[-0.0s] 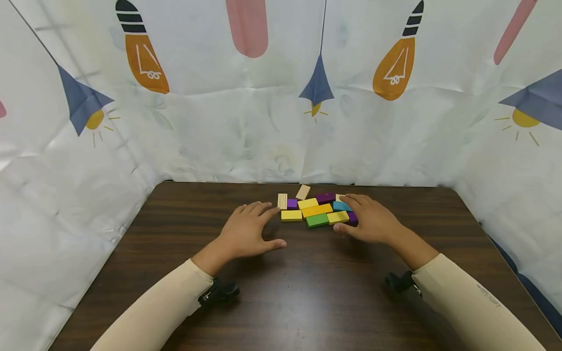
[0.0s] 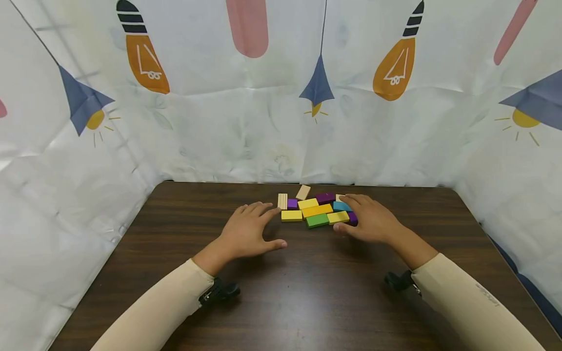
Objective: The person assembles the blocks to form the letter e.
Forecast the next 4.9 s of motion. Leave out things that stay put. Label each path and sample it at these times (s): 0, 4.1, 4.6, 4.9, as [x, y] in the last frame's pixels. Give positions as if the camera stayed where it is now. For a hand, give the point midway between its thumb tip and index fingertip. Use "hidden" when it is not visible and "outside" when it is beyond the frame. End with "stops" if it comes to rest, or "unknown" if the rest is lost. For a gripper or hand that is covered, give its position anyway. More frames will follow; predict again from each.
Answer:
long orange-yellow block: [317, 211] [312, 236] [309, 245] [307, 248]
left hand: [270, 228] [281, 241] [286, 250] [286, 253]
right hand: [326, 213] [311, 240] [306, 249] [305, 251]

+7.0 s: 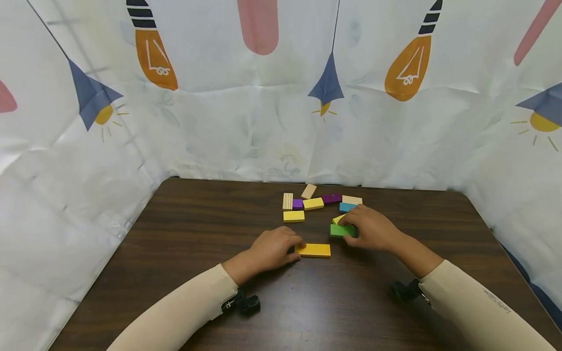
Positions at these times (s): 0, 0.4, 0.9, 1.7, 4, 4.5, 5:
green block: [337, 233] [346, 242] [342, 251] [335, 251] stops

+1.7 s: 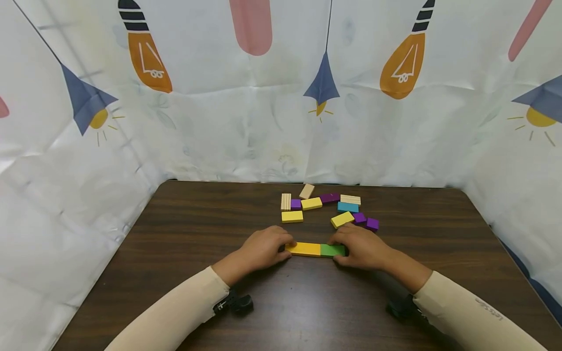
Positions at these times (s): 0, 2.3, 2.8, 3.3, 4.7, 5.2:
short yellow block: [342, 219] [342, 220] [340, 220] [340, 222] hidden [337, 233]
right hand: [319, 255] [333, 220] [329, 221] [330, 227] unknown

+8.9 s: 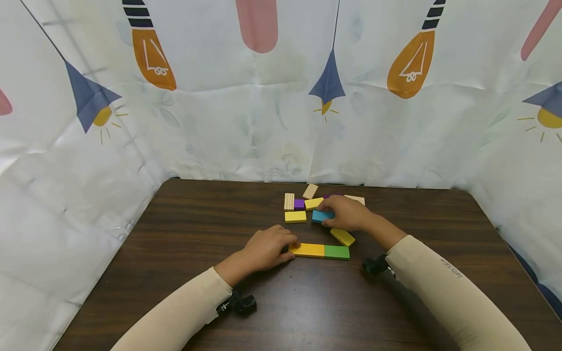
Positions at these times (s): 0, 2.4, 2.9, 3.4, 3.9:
blue block: [323, 215] hidden [317, 226] stops

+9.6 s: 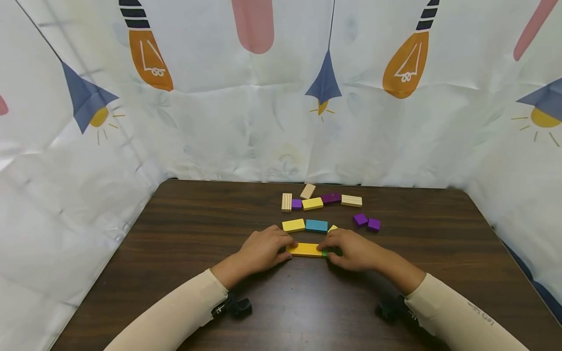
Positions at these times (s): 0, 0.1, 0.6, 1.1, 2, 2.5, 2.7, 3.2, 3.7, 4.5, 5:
striped natural wood block: [286, 202] [286, 202] [286, 202] [286, 202] [288, 202] [281, 204] [279, 205] [270, 218] [274, 237] stops
left hand: [282, 254] [282, 253] [280, 249] [268, 213] [274, 205] unknown

